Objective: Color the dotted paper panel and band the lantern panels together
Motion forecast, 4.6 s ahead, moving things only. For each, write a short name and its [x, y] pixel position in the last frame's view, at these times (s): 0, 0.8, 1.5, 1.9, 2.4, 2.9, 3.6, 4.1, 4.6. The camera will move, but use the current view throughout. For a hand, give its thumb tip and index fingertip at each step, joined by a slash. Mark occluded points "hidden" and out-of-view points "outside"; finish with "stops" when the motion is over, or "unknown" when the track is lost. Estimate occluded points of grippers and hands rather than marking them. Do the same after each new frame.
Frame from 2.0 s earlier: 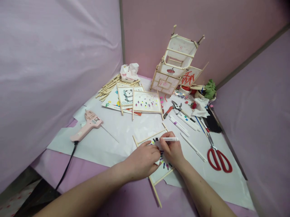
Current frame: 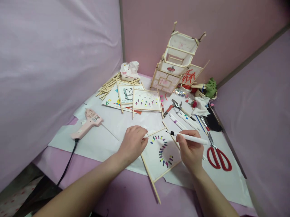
white marker with black tip: [188, 137] [167, 135] stops
right hand: [179, 135]/[181, 136] [161, 136]/[162, 138] stops

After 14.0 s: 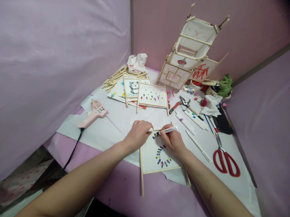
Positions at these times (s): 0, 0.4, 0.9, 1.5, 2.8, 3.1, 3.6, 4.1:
white marker with black tip: [167, 130] [175, 130] [166, 132] stops
right hand: [161, 132]/[162, 132] [167, 131]/[168, 130] [160, 134]/[161, 135] stops

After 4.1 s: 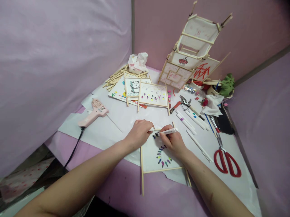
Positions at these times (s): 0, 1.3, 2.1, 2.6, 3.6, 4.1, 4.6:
white marker with black tip: [166, 132] [167, 132] [166, 132] [166, 132] [167, 132] [167, 132] [176, 131]
right hand: [160, 133]/[161, 134] [160, 134]/[161, 134] [159, 134]/[160, 135] [160, 134]/[160, 135] [161, 133]/[162, 134] [161, 133]/[162, 134] [169, 131]/[169, 131]

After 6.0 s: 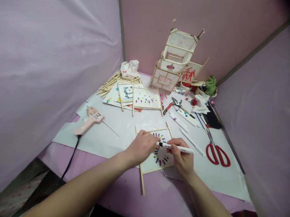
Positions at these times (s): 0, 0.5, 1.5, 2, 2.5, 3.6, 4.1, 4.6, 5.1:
white marker with black tip: [176, 148] [190, 137] [193, 128] stops
small white marker cap: [159, 144] [175, 135] hidden hidden hidden hidden hidden hidden hidden
long thin white pen: [192, 142] [190, 140] [186, 135] [210, 138] [177, 146] [175, 146] [175, 146] [176, 146] [183, 147]
left hand: [159, 147]/[159, 143] [165, 150]/[163, 135] [147, 133]/[151, 131] [145, 136]/[151, 133] [147, 140]/[155, 139] stops
right hand: [171, 145]/[168, 146] [187, 134]/[182, 134] [189, 136]/[188, 134] [186, 133]/[186, 131] [163, 140]/[164, 143] [161, 140]/[163, 144] [162, 139]/[163, 143] [162, 140]/[163, 143] [166, 138]/[167, 139]

